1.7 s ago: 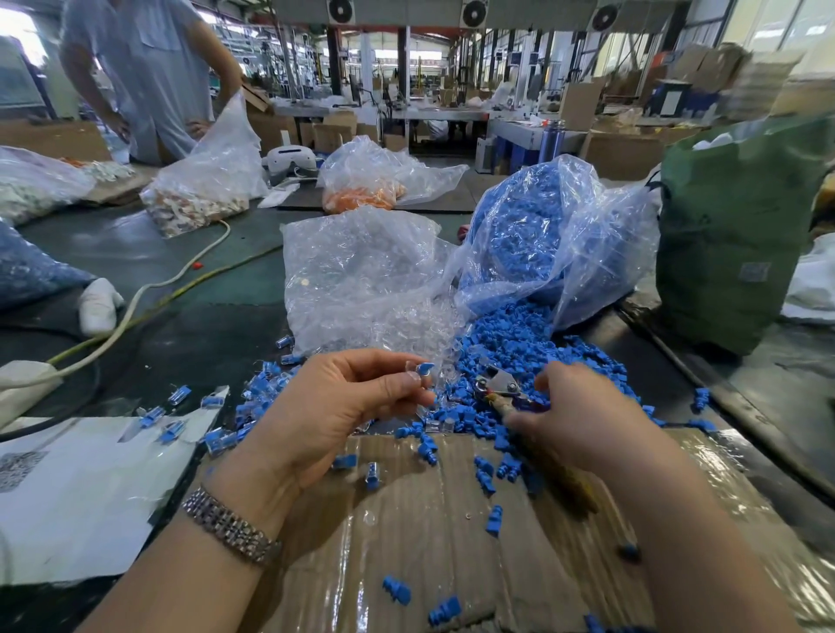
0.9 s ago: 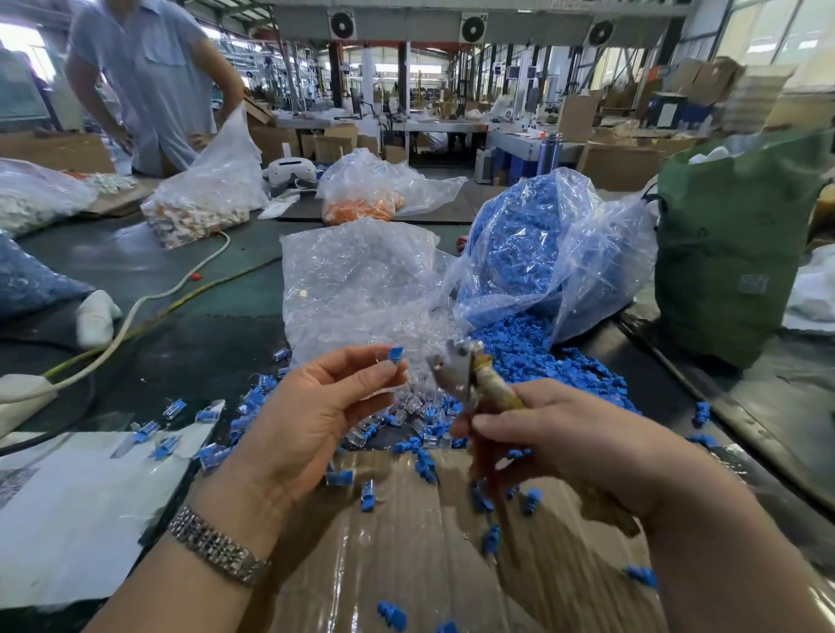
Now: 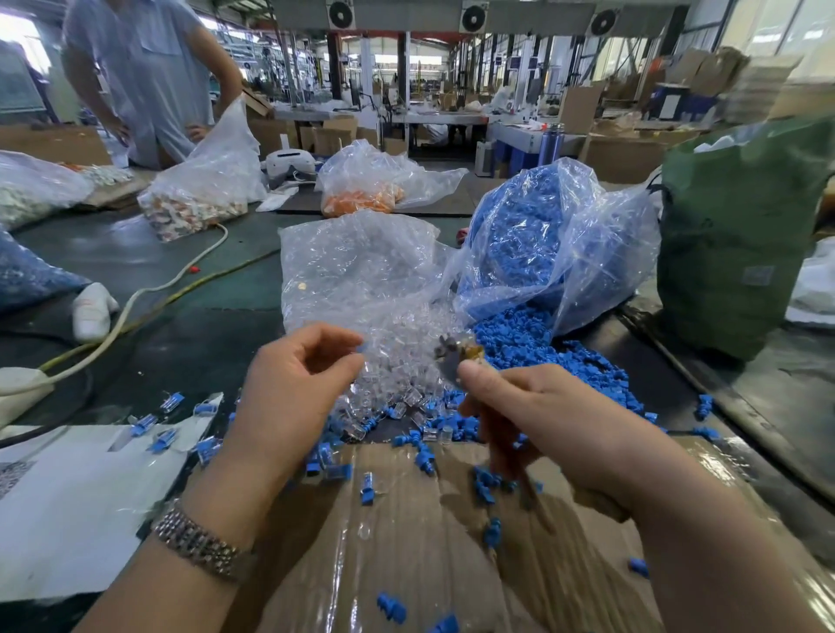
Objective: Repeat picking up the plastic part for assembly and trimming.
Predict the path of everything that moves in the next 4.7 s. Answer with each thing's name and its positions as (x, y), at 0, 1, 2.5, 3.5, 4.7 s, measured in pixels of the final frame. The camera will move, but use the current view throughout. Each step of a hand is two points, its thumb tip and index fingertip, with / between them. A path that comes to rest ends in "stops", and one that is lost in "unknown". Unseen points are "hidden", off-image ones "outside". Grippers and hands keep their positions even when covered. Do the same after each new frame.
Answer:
cutting pliers with taped handle: (483, 385) (625, 458) (625, 458) (514, 420) (452, 412)
blue and clear plastic part: hidden (424, 406) (429, 379) (416, 368) (412, 363)
left hand: (362, 360)/(364, 347) (427, 414)/(432, 406) (417, 393)/(433, 385) (403, 381)/(418, 369) (404, 373)/(417, 356)
right hand: (462, 365)/(468, 425) (457, 413)/(463, 388) (434, 376)/(438, 382) (497, 442)/(534, 425) (415, 387)/(439, 460)

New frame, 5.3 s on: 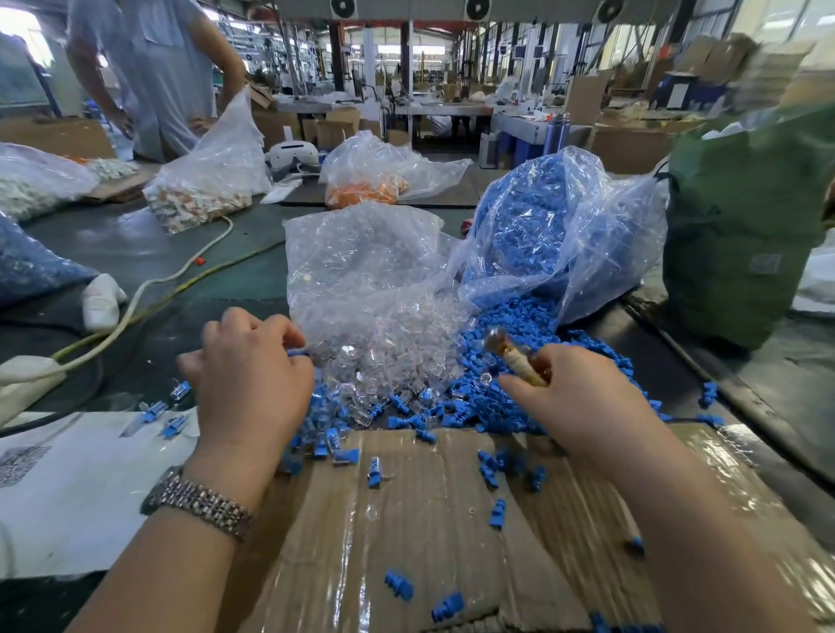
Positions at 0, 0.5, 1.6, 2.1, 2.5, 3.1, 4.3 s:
cutting pliers with taped handle: (522, 365) (509, 396) (624, 441) (624, 441) (624, 441) (521, 415) (462, 393)
blue and clear plastic part: hidden hidden (456, 392) (437, 358) (432, 371) (425, 362) (415, 354)
small clear plastic cover: hidden hidden (437, 391) (424, 369) (423, 368) (415, 360) hidden
left hand: (293, 353)/(303, 345) (441, 416)/(454, 403) (427, 410)/(434, 386) (419, 389)/(430, 372) (421, 392)/(429, 374) (411, 382)/(414, 367) (410, 367)/(417, 347)
right hand: (494, 374)/(537, 392) (487, 410)/(531, 396) (467, 378)/(451, 377) (448, 359)/(447, 357) (438, 369)/(437, 371) (499, 428)/(538, 410) (428, 397)/(448, 450)

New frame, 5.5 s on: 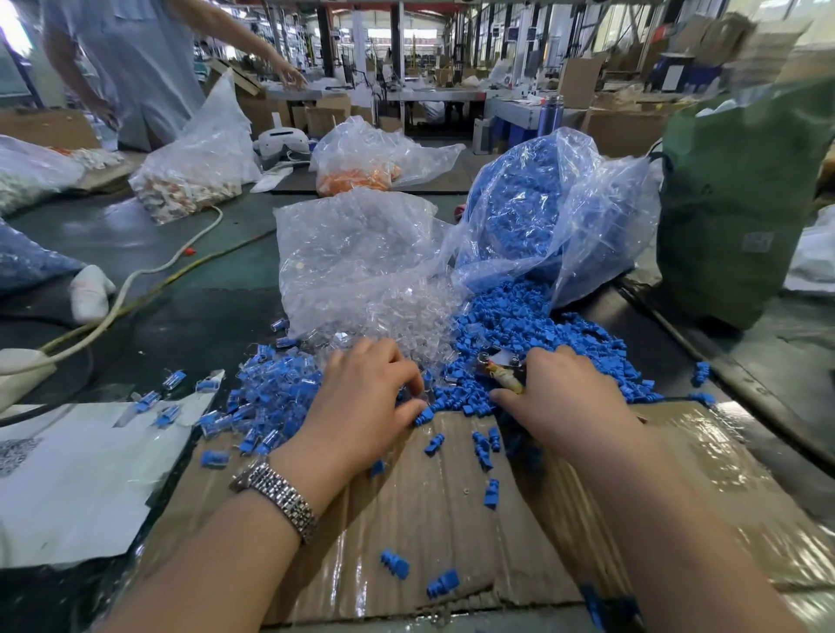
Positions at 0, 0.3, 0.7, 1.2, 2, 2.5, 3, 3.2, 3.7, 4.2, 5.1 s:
cutting pliers with taped handle: (506, 376) (622, 429) (622, 429) (622, 429) (622, 429) (516, 349) (449, 379) (452, 381) (443, 359) (522, 355) (579, 406)
blue and clear plastic part: hidden hidden hidden (428, 340) (416, 349) (397, 324) (405, 325) (409, 329) (391, 323) hidden hidden
left hand: (435, 396)/(425, 389) (416, 380)/(408, 375) (390, 349)/(394, 336) (391, 343)/(412, 342) (407, 360)/(423, 345) (386, 341)/(400, 325) (395, 341)/(408, 322) (401, 345)/(413, 328) (392, 339)/(396, 322) (345, 352)/(354, 362) (414, 354)/(405, 362)
right hand: (485, 391)/(529, 378) (449, 373)/(453, 350) (409, 400)/(399, 399) (437, 345)/(428, 337) (456, 359)/(467, 330) (512, 364)/(532, 393) (431, 395)/(442, 418) (425, 387)/(443, 420) (423, 363)/(439, 413) (500, 360)/(545, 377) (446, 377)/(430, 354)

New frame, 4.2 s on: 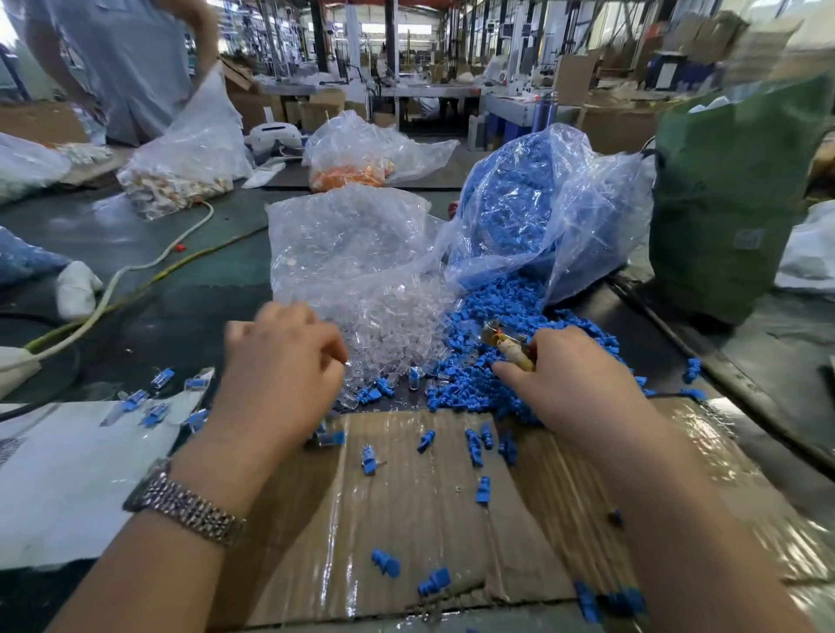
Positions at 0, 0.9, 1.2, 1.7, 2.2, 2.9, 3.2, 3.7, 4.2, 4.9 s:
cutting pliers with taped handle: (514, 352) (570, 403) (570, 403) (570, 403) (570, 403) (570, 403) (570, 403) (503, 385) (461, 373) (441, 372)
blue and clear plastic part: hidden hidden hidden hidden (408, 342) (411, 340) (413, 338) (399, 327) (386, 312) (396, 323)
small clear plastic cover: hidden hidden (395, 347) (386, 342) (398, 347) (402, 340) (401, 336) (387, 326) (375, 310) hidden
left hand: (336, 349)/(345, 359) (405, 352)/(396, 359) (400, 348)/(393, 363) (389, 337)/(390, 350) (400, 365)/(401, 346) (397, 357)/(414, 337) (396, 354)/(415, 336) (383, 342)/(399, 324) (373, 330)/(388, 310) (387, 341)/(398, 322)
right hand: (492, 358)/(537, 374) (438, 375)/(422, 351) (413, 391)/(412, 386) (424, 369)/(420, 371) (419, 337)/(419, 338) (419, 341)/(420, 340) (432, 325)/(439, 311) (501, 398)/(531, 405) (443, 395)/(440, 422) (408, 370)/(431, 427)

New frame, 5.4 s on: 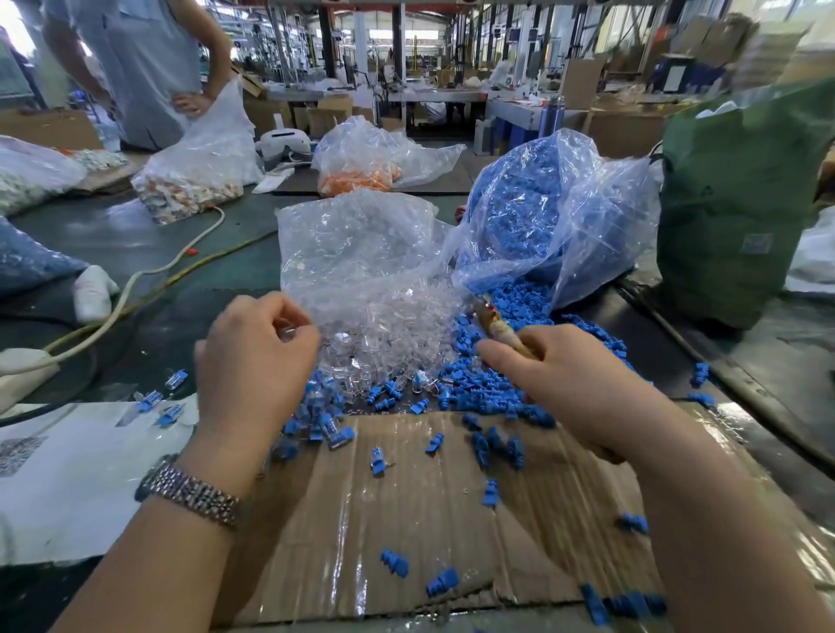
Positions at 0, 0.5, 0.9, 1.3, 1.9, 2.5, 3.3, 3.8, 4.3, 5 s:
cutting pliers with taped handle: (506, 337) (503, 376) (557, 394) (557, 394) (557, 394) (557, 394) (557, 394) (506, 389) (498, 346) (444, 367)
blue and clear plastic part: hidden hidden hidden hidden (434, 345) (428, 353) (427, 355) (415, 338) (394, 317) (401, 330)
left hand: (303, 327)/(311, 327) (384, 376)/(397, 350) (404, 393)/(406, 389) (412, 393)/(412, 386) (414, 375)/(426, 352) (418, 368)/(434, 347) (419, 372)/(430, 357) (402, 355)/(411, 340) (384, 335)/(393, 317) (401, 340)/(404, 326)
right hand: (472, 345)/(515, 381) (479, 392)/(523, 372) (421, 448)/(420, 438) (431, 434)/(426, 429) (444, 344)/(445, 345) (435, 350)/(436, 351) (432, 355)/(433, 356) (493, 403)/(538, 393) (467, 369)/(483, 398) (417, 377)/(433, 429)

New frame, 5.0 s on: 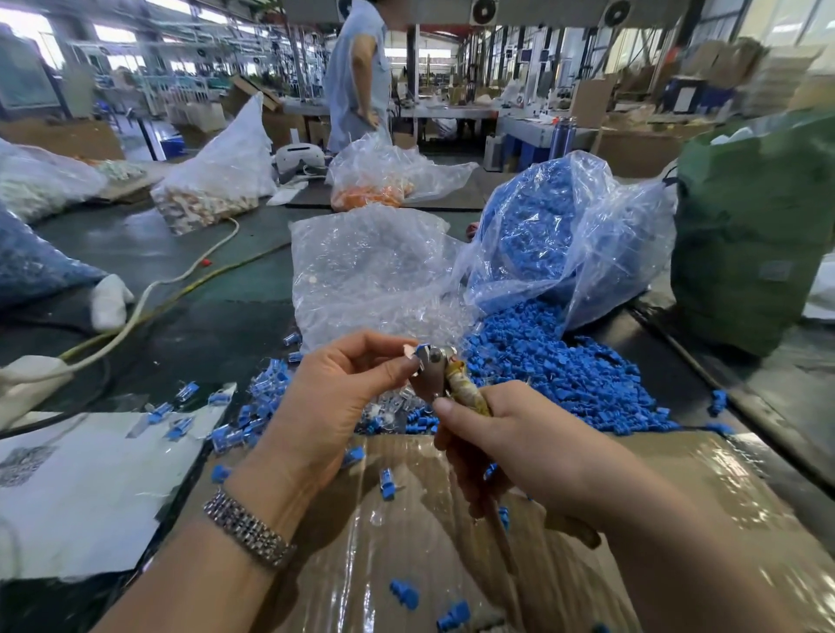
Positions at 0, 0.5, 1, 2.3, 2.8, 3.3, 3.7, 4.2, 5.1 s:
cutting pliers with taped handle: (459, 394) (531, 360) (514, 399) hidden (634, 454) (634, 454) (522, 426) (523, 378) (467, 400)
blue and clear plastic part: hidden hidden hidden (442, 379) (442, 381) (442, 382) (432, 368) (410, 349) (422, 354)
left hand: (416, 364)/(418, 349) (292, 348)/(299, 341) (406, 405)/(406, 406) (426, 400)/(435, 378) (436, 400)/(448, 380) (432, 397)/(442, 378) (421, 389)/(431, 372) (404, 368)/(412, 351) (415, 372)/(423, 353)
right hand: (431, 401)/(445, 455) (503, 374)/(547, 405) (493, 413)/(538, 406) (451, 385)/(448, 374) (452, 381)/(453, 369) (447, 383)/(454, 375) (499, 420)/(544, 401) (523, 402)/(541, 422) (434, 404)/(448, 455)

